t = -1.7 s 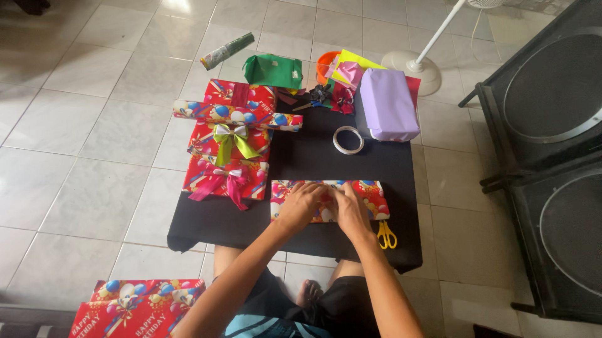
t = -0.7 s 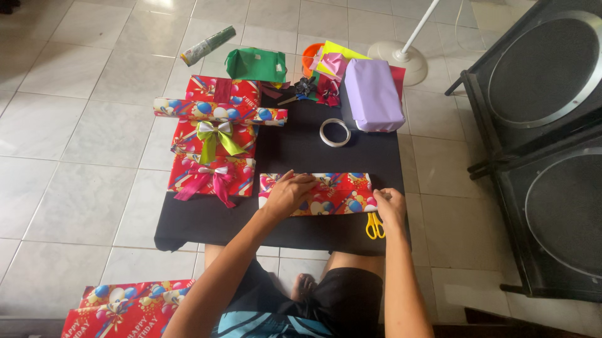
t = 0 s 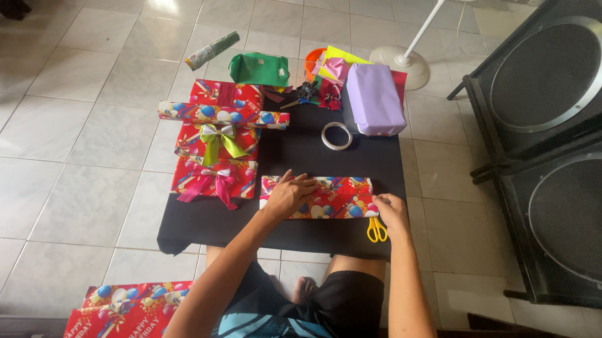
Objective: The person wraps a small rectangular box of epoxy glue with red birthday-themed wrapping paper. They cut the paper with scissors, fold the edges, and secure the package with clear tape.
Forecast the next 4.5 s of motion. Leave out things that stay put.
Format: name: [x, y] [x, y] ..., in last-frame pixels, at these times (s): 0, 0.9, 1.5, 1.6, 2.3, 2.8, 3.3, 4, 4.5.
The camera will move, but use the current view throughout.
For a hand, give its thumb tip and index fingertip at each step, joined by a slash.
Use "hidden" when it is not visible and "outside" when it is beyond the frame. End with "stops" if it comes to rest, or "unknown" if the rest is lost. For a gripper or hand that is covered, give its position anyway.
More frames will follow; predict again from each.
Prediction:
small clear tape roll: [375, 200] [338, 198] [330, 200] [330, 200] [323, 200] [321, 199] stops
left hand: [313, 197]/[318, 187] [317, 202]/[320, 198] [321, 204]/[321, 189] [322, 203]/[322, 191] [319, 210]/[319, 195] [317, 203]/[316, 195] [318, 202]/[316, 196] [315, 200]/[315, 189] [316, 198]/[316, 188]
right hand: [374, 197]/[375, 198] [342, 203]/[344, 202] [331, 209]/[327, 201] [331, 211]/[326, 202] [324, 211]/[319, 200] [321, 209]/[317, 201] stops

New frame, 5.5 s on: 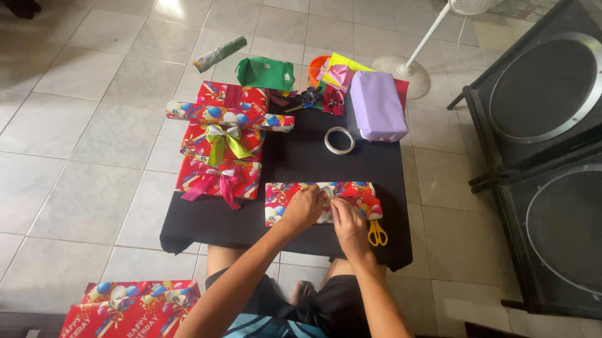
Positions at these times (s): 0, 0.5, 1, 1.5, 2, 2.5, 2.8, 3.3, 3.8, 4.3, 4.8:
left hand: [323, 193]/[317, 196] [323, 193]/[317, 195] [321, 193]/[317, 193] [322, 197]/[317, 197] [324, 195]/[320, 198] [322, 197]/[319, 198] [322, 196]/[318, 197] [323, 196]/[318, 196] [321, 202]/[320, 193] [311, 203]/[315, 194] [321, 204]/[322, 195]
right hand: [333, 205]/[335, 199] [336, 204]/[337, 197] [335, 206]/[335, 200] [337, 202]/[339, 199] [336, 206]/[338, 198] [338, 205]/[338, 202] [338, 204]/[339, 200] [340, 204]/[341, 198] [355, 192]/[357, 191] [329, 212]/[326, 199] [324, 207]/[332, 203]

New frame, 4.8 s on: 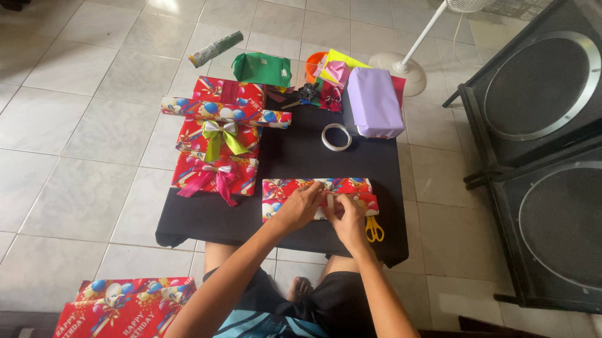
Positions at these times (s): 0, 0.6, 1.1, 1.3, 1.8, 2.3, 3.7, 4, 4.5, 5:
small clear tape roll: [330, 201] [329, 200] [335, 204] [334, 205] [328, 207] [328, 214] [328, 212] [327, 212] [328, 213] hidden
left hand: [320, 201]/[322, 193] [317, 202]/[322, 190] [315, 201]/[322, 189] [314, 201]/[322, 190] [322, 201]/[321, 195] [319, 193]/[317, 183] [318, 181]/[318, 175] [318, 177]/[315, 175] [313, 203]/[322, 185] [317, 213]/[321, 188]
right hand: [324, 204]/[332, 201] [322, 207]/[326, 202] [330, 204]/[331, 200] [331, 203]/[329, 200] [324, 202]/[320, 201] [321, 208]/[324, 205] [319, 204]/[321, 214] [318, 205]/[320, 215] [321, 204]/[321, 211] [323, 208]/[327, 210]

